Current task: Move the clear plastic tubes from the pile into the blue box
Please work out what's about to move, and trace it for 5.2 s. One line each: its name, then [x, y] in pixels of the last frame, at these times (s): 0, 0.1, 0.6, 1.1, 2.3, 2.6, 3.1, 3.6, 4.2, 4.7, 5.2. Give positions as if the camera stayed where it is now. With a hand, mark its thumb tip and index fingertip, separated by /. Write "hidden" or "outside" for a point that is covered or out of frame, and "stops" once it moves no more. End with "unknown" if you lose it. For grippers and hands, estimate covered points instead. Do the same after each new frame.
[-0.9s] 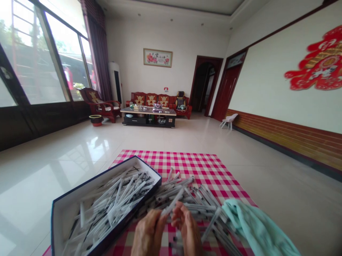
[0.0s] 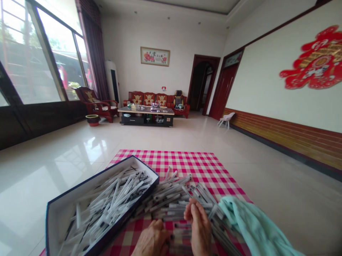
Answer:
clear plastic tube: hidden hidden [164, 215] [170, 206] [179, 213] stops
left hand: [162, 247]/[171, 245] [163, 245]/[171, 245] [153, 206]/[153, 214] [150, 204]/[149, 205] [160, 213]/[159, 232] [163, 217]/[163, 217] [159, 215]/[161, 226] [161, 215]/[163, 222] [161, 215]/[162, 226] stops
right hand: [193, 204]/[191, 200] [193, 205]/[190, 200] [188, 213]/[181, 225] [167, 221]/[164, 215] [177, 212]/[174, 210] [179, 211]/[175, 209] [176, 212]/[173, 211] stops

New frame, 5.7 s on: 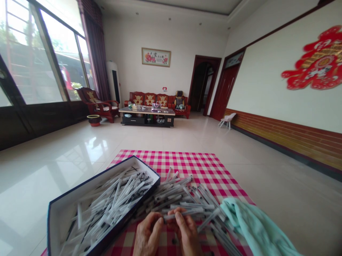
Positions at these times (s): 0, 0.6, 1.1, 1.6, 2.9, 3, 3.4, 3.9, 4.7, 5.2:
clear plastic tube: [179, 215] [180, 213] [182, 212] [181, 214] [180, 214] [178, 212] [161, 223] [175, 215] [180, 215] [181, 215]
left hand: [163, 218]/[164, 222] [160, 214]/[161, 223] [131, 201]/[132, 197] [158, 214]/[159, 207] [133, 200]/[134, 195] [142, 203]/[143, 197] [155, 208]/[158, 206] [168, 223]/[169, 218] [168, 218]/[166, 237] [168, 226]/[169, 230]
right hand: [178, 213]/[175, 211] [181, 210]/[179, 207] [182, 209]/[180, 206] [181, 210]/[179, 208] [178, 213]/[171, 213] [177, 214]/[167, 215] [172, 227]/[161, 226] [180, 212]/[174, 212] [177, 214]/[172, 221] [179, 212]/[174, 221]

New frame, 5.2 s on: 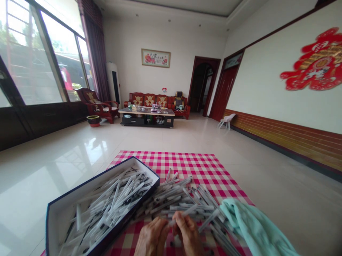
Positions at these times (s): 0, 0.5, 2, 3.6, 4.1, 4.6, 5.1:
clear plastic tube: [181, 215] [186, 211] hidden hidden hidden hidden hidden
bunch of clear plastic tubes: hidden hidden hidden [171, 233] [163, 231] stops
left hand: [167, 227]/[169, 231] [163, 221]/[162, 234] [118, 200]/[117, 192] [159, 234]/[163, 237] [155, 229]/[159, 230] [157, 230]/[160, 231] [157, 233]/[161, 233]
right hand: [178, 213]/[173, 222] [190, 208]/[185, 219] [186, 209]/[180, 206] [186, 254]/[176, 251] [177, 246]/[168, 237] [179, 248]/[168, 238] [180, 252]/[169, 241]

